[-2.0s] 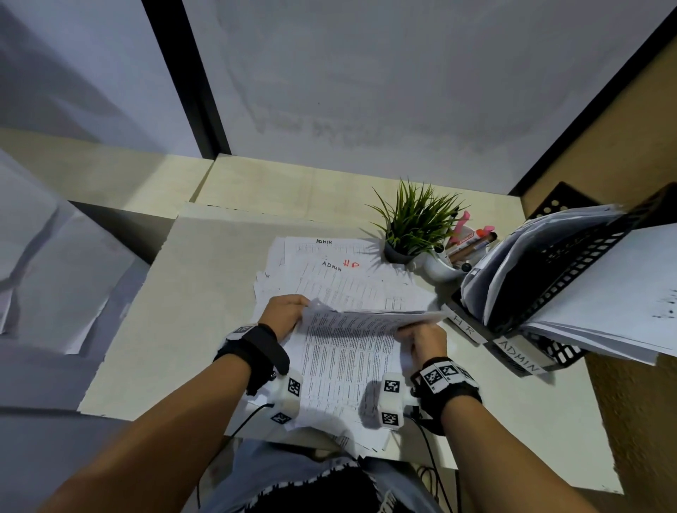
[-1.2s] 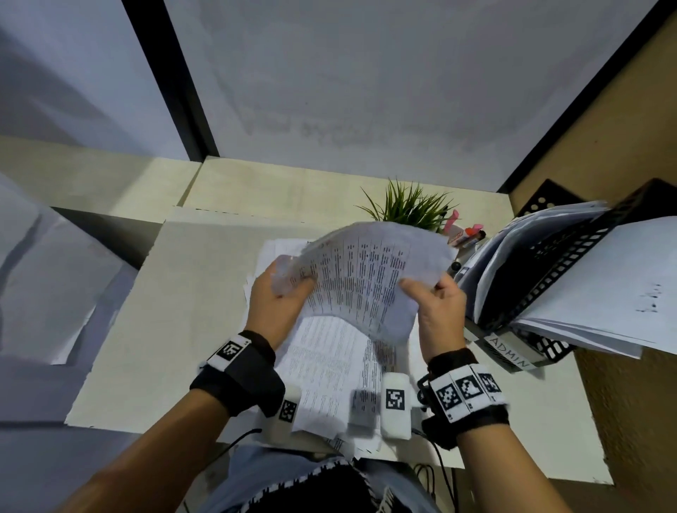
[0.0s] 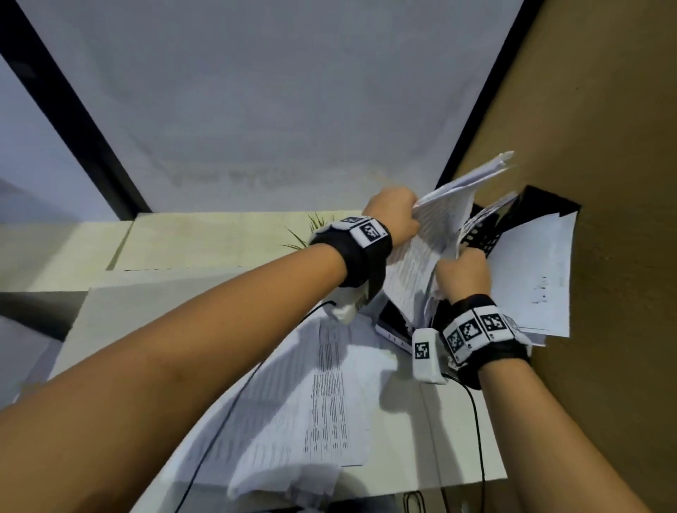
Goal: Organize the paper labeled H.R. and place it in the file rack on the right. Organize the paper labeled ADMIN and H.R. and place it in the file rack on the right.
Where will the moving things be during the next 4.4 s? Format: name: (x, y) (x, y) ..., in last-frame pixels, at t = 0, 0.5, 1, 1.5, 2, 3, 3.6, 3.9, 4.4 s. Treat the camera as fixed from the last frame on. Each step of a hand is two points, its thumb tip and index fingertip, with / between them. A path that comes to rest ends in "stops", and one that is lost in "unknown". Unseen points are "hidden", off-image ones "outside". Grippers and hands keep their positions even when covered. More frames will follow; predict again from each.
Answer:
bunch of printed sheets marked H.R.: (428, 243) (422, 288) (408, 294) hidden hidden hidden hidden hidden hidden
bunch of printed sheets marked ADMIN: (277, 386) (277, 386) (277, 386) (261, 391) (276, 417) (282, 406) (281, 403) (283, 397) (281, 308)
left hand: (412, 222)/(407, 220) (417, 257)/(412, 263) (233, 325)/(230, 320) (221, 374)/(217, 370) (228, 371)/(234, 364) (218, 376)/(232, 362) (207, 356)/(219, 353) (214, 370)/(214, 368) (232, 326)/(231, 309)
right hand: (441, 259)/(441, 262) (424, 276)/(431, 267) (340, 319)/(352, 334) (298, 372)/(312, 369) (326, 373)/(326, 366) (338, 369)/(334, 356) (334, 367)/(337, 363) (331, 364)/(335, 352) (313, 314)/(315, 298)

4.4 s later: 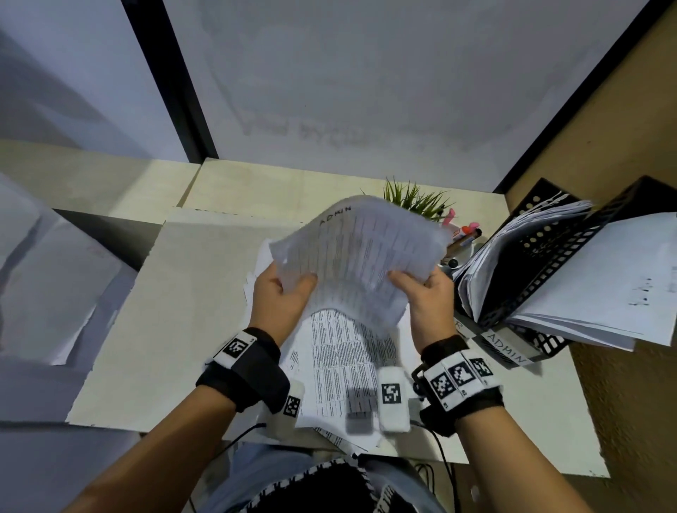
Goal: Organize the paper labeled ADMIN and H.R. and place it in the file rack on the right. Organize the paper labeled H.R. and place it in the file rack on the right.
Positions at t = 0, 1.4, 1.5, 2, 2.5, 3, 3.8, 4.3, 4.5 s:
bunch of printed sheets marked ADMIN: (358, 264) (629, 285) (630, 282) (594, 277) (569, 275) (587, 282) stops
bunch of printed sheets marked H.R.: (341, 354) (341, 354) (341, 354) (341, 354) (341, 354) (341, 354) (348, 344) (342, 335) (347, 337)
left hand: (311, 274)/(312, 258) (577, 280)/(599, 265) (573, 283)/(593, 272) (570, 317)/(573, 280) (533, 294)/(547, 273) (296, 308)/(281, 300) (317, 314)/(311, 309) (283, 304)/(287, 295) (285, 315)/(299, 304)

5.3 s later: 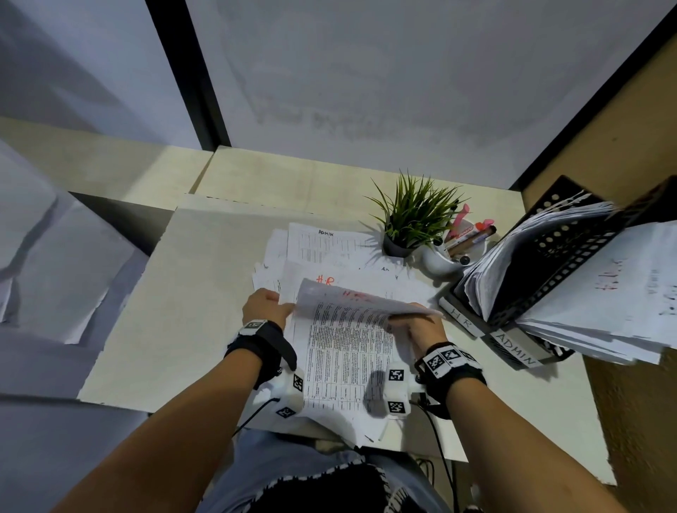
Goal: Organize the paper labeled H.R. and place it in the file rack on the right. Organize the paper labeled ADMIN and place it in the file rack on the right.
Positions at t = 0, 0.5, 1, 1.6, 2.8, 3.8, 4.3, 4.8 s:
bunch of printed sheets marked H.R.: (347, 344) (353, 344) (372, 287) (386, 291) (522, 222) (508, 266) hidden hidden
bunch of printed sheets marked ADMIN: hidden (351, 341) (351, 341) (351, 341) (351, 341) (351, 341) (351, 341) (336, 330)
left hand: (290, 304)/(278, 300) (293, 307)/(305, 305) (311, 313)/(336, 268) (332, 285)/(343, 271) (502, 177)/(501, 183) (479, 191)/(483, 198) (287, 307)/(264, 301) (295, 302)/(288, 297)
right hand: (392, 327)/(396, 314) (394, 326)/(396, 314) (403, 282)/(405, 269) (391, 304)/(409, 280) (533, 264)/(530, 259) (525, 227)/(528, 243) (389, 317)/(396, 320) (365, 321)/(375, 323)

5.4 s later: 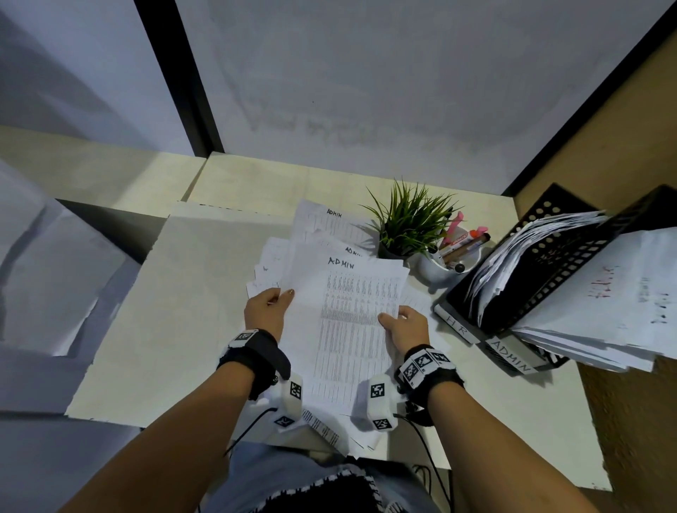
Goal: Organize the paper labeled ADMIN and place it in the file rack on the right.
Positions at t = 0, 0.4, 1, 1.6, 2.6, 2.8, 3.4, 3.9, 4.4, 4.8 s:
bunch of printed sheets marked ADMIN: (338, 326) (342, 323) (345, 343) (361, 344) (342, 351) (345, 352) (341, 363) (347, 369) (345, 359) (342, 363)
left hand: (290, 291)/(286, 303) (296, 282)/(293, 286) (286, 319)/(301, 311) (311, 302)/(317, 309) (286, 299)/(288, 307) (281, 304)/(291, 297) (274, 327)/(289, 323) (287, 311)/(298, 304) (296, 294)/(299, 301) (291, 316)/(300, 317)
right hand: (378, 320)/(380, 318) (385, 321)/(381, 309) (396, 328)/(399, 314) (398, 351)/(399, 327) (388, 328)/(391, 321) (385, 332)/(390, 325) (385, 326)/(386, 317) (398, 331)/(396, 324) (398, 335)/(391, 329) (394, 327)/(394, 322)

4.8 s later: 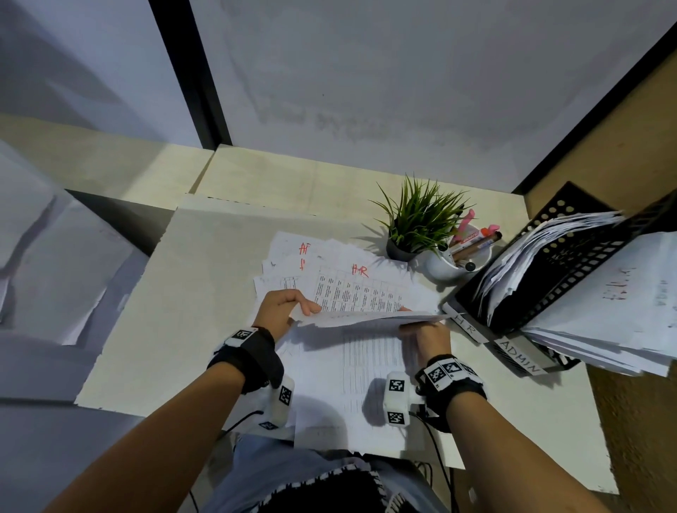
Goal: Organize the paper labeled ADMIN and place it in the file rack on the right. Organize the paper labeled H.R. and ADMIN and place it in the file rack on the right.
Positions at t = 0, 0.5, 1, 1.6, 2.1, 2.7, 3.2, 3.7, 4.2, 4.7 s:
bunch of printed sheets marked ADMIN: (349, 360) (381, 262) (370, 277) (369, 271) (521, 279) outside (609, 279) (613, 296) stops
bunch of printed sheets marked H.R.: (354, 288) (354, 288) (354, 288) (354, 288) (354, 288) (354, 288) (354, 288) (354, 288) (340, 338) (346, 331)
left hand: (299, 311)/(309, 312) (329, 267)/(328, 263) (333, 270)/(327, 271) (342, 280)/(328, 272) (522, 260)/(535, 301) (625, 281)/outside (578, 332)/(574, 296) (380, 282)/(403, 272) (302, 308)/(299, 305) (299, 303)/(282, 308)
right hand: (402, 324)/(403, 320) (420, 278)/(437, 250) (409, 287)/(416, 267) (399, 302)/(404, 292) (670, 313)/outside (638, 319)/(662, 306) (633, 322)/(629, 309) (515, 284)/(509, 266) (380, 335)/(389, 328) (386, 331)/(391, 320)

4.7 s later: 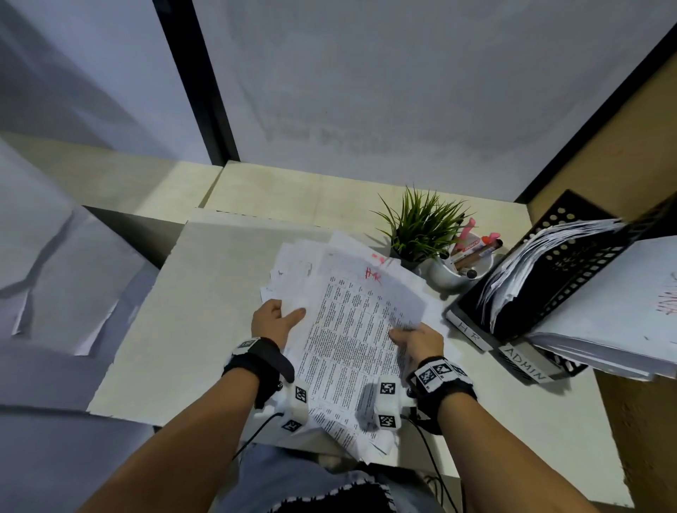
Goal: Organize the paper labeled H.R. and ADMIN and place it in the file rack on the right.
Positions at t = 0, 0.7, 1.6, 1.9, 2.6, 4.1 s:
bunch of printed sheets marked H.R.: (349, 338) (351, 337) (353, 352) (358, 355) (353, 348) (387, 289)
left hand: (304, 312)/(287, 316) (299, 330)/(309, 324) (304, 319)/(308, 312) (317, 325)/(326, 321) (299, 315)/(284, 321) (338, 295)/(335, 293)
right hand: (390, 339)/(394, 328) (389, 324)/(394, 319) (405, 334)/(401, 325) (411, 325)/(407, 322) (401, 347)/(397, 340) (389, 318)/(399, 309)

